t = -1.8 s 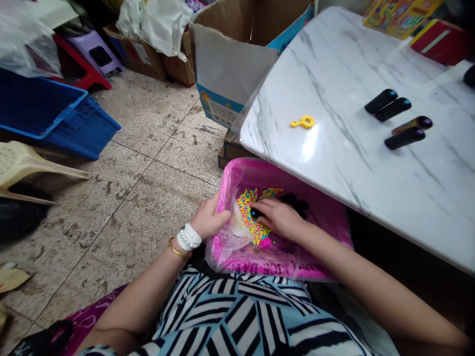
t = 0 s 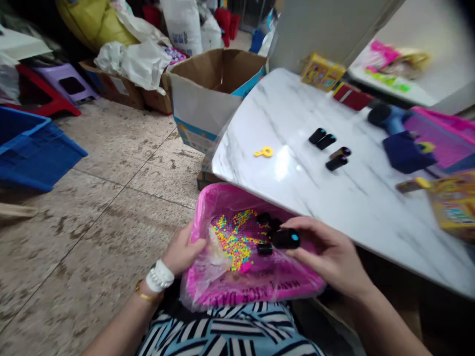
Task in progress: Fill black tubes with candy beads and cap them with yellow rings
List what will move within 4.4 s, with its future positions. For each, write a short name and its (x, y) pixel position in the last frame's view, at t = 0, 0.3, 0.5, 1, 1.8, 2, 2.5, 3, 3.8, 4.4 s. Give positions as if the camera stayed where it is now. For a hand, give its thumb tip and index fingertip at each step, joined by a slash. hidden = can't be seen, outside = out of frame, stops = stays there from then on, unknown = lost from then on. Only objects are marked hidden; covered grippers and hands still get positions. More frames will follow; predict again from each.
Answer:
pink plastic basket with liner: (251, 247) (247, 253) (254, 247) (256, 241) (256, 237) (257, 236) (254, 237) (255, 238) (252, 240) (250, 244)
black tube with blue bead: (286, 238) (359, 181) (344, 171) stops
black tube with pink bead: (265, 249) (265, 249) (265, 249) (258, 242) (253, 238) (252, 237) (249, 234) (255, 231) (277, 252) (353, 180)
left hand: (204, 239)/(208, 230) (205, 236)/(207, 231) (205, 237)/(207, 231) (204, 241)/(207, 234) (215, 249)/(209, 236) (212, 246)/(210, 235) (223, 261)/(212, 265) (199, 253)/(210, 235) (200, 250)/(211, 233) (200, 247)/(208, 231)
right hand: (291, 244)/(289, 225) (355, 182)/(363, 175) (349, 185)/(365, 171) (264, 248)/(262, 238) (241, 230)/(256, 229) (249, 227)/(262, 220) (251, 238)/(245, 231) (254, 240)/(250, 238) (283, 257)/(278, 244) (360, 189)/(375, 177)

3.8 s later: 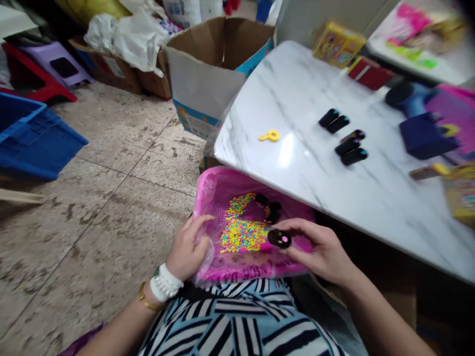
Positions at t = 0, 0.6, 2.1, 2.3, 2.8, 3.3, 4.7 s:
pink plastic basket with liner: (254, 227) (252, 231) (257, 228) (258, 226) (257, 226) (287, 234) (287, 234)
black tube with pink bead: (280, 238) (361, 165) stops
black tube with yellow bead: hidden hidden hidden hidden hidden (250, 233) (275, 227)
yellow ring cap: hidden hidden (285, 226) (370, 192) (381, 174) stops
left hand: (201, 237)/(212, 220) (201, 233)/(210, 218) (203, 234)/(214, 220) (204, 235)/(216, 220) (202, 237)/(204, 208) (227, 240)/(227, 241) (265, 235)/(265, 221)
right hand: (286, 243)/(281, 230) (369, 175)/(386, 162) (290, 231)/(291, 219) (367, 203)/(393, 192) (279, 224)/(266, 217) (251, 240)/(244, 234) (280, 233)/(272, 224)

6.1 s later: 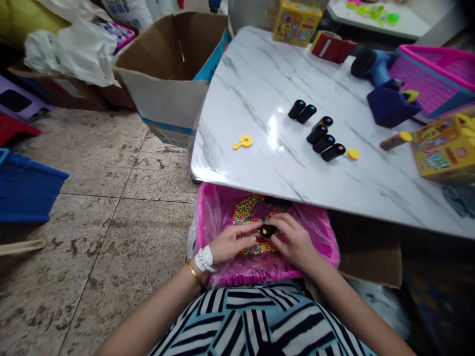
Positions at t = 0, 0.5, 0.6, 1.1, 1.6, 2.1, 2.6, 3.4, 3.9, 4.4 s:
black tube with teal bead: (297, 109) (297, 109) (297, 109) (297, 109) (297, 109) (297, 109) (295, 111) (299, 116) (299, 116) (293, 118)
black tube with teal bead: (307, 114) (307, 114) (307, 114) (307, 114) (307, 114) (307, 114) (304, 118) (303, 124) stops
black tube with pink bead: (333, 152) (333, 152) (333, 152) (333, 152) (333, 152) (333, 152) (331, 147) (337, 143) (332, 146) (332, 146)
black tube with yellow bead: (268, 231) (277, 238) (275, 237) (282, 230) (340, 165) (340, 152) (334, 141) (348, 148) (344, 152) (344, 152)
yellow ring cap with stem: (245, 142) (245, 142) (245, 142) (245, 142) (245, 142) (245, 142) (245, 142) (245, 142) (285, 169) (296, 175)
left hand: (259, 241)/(264, 224) (270, 242)/(274, 230) (271, 239)/(273, 229) (272, 232)/(276, 222) (308, 165)/(305, 159) (299, 117)/(296, 79) (301, 123)/(308, 101) (286, 109)/(276, 104) (292, 175)/(309, 154) (293, 125)/(291, 103)
right hand: (273, 234)/(265, 226) (283, 241)/(275, 231) (284, 239)/(274, 229) (283, 238)/(281, 224) (342, 166)/(345, 161) (324, 164)/(351, 134) (317, 147)/(329, 133) (338, 143)/(360, 126) (300, 176)/(302, 155) (304, 175)/(295, 175)

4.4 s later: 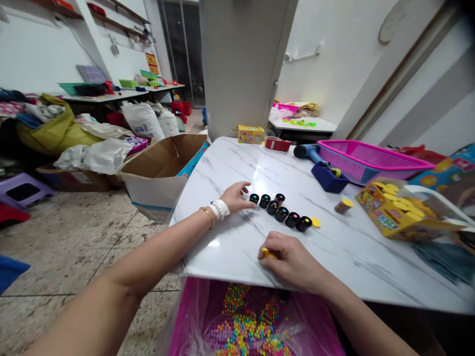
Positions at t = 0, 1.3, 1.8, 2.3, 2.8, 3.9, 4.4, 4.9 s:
black tube with teal bead: (254, 200) (230, 232) (235, 236) (235, 236) (234, 235) (233, 191) stops
yellow ring cap with stem: (266, 253) (239, 229) (238, 229) (239, 230) (237, 233) (234, 186) stops
left hand: (254, 205)/(250, 189) (238, 239)/(233, 240) (237, 232)/(236, 232) (245, 238)/(240, 230) (246, 236)/(241, 234) (239, 244)/(227, 227) (241, 228)/(237, 213) (258, 205)/(262, 193)
right hand: (267, 257)/(259, 258) (232, 224)/(232, 221) (233, 220)/(230, 219) (240, 214)/(233, 219) (227, 227)/(233, 226) (230, 194)/(234, 187) (322, 216)/(317, 210) (316, 223)/(318, 217)

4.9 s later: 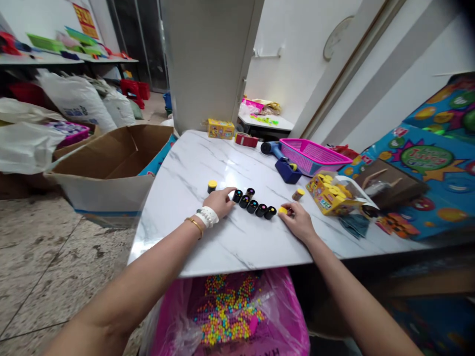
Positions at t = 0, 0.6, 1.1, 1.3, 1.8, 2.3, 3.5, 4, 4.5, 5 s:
black tube with teal bead: (237, 196) (237, 197) (237, 198) (235, 200) (223, 208) (220, 218) (219, 223) stops
yellow ring cap: (283, 211) (286, 210) (285, 210) (286, 213) (283, 216) (261, 244) hidden hidden (228, 271) (226, 273)
left hand: (233, 202)/(236, 190) (234, 201)/(236, 192) (235, 205)/(238, 193) (233, 206)/(235, 197) (222, 215)/(224, 205) (223, 225)/(223, 210) (237, 287)/(233, 286) unknown
right hand: (281, 213)/(282, 208) (285, 210)/(287, 205) (284, 211)/(285, 208) (284, 213)/(287, 214) (281, 217)/(284, 216) (264, 242)/(266, 236) unknown

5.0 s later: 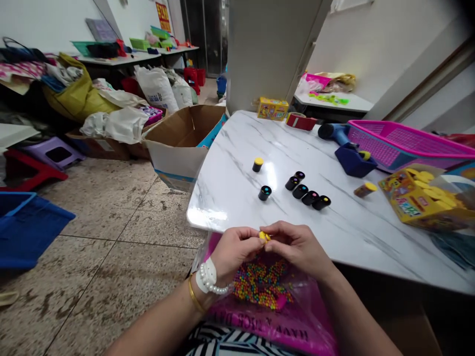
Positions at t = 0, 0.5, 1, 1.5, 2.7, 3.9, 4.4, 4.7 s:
black tube with teal bead: (264, 193) (264, 193) (263, 196) (259, 199) (258, 199) (261, 200) (244, 165) (244, 160)
yellow ring cap: (264, 236) (269, 231) (273, 195) (264, 198) (263, 196) (262, 197) (244, 162) (243, 155)
left hand: (268, 241)/(264, 244) (268, 235)/(269, 239) (267, 203)/(267, 195) (267, 206)/(264, 206) (266, 206)/(267, 207) (269, 203)/(262, 200) (253, 170)/(241, 171) (252, 171)/(236, 164)
right hand: (266, 243)/(261, 233) (270, 231)/(264, 229) (272, 193)/(274, 193) (262, 196)/(272, 197) (273, 187)/(267, 194) (265, 192)/(267, 193) (266, 191)/(270, 188) (271, 192)/(275, 188)

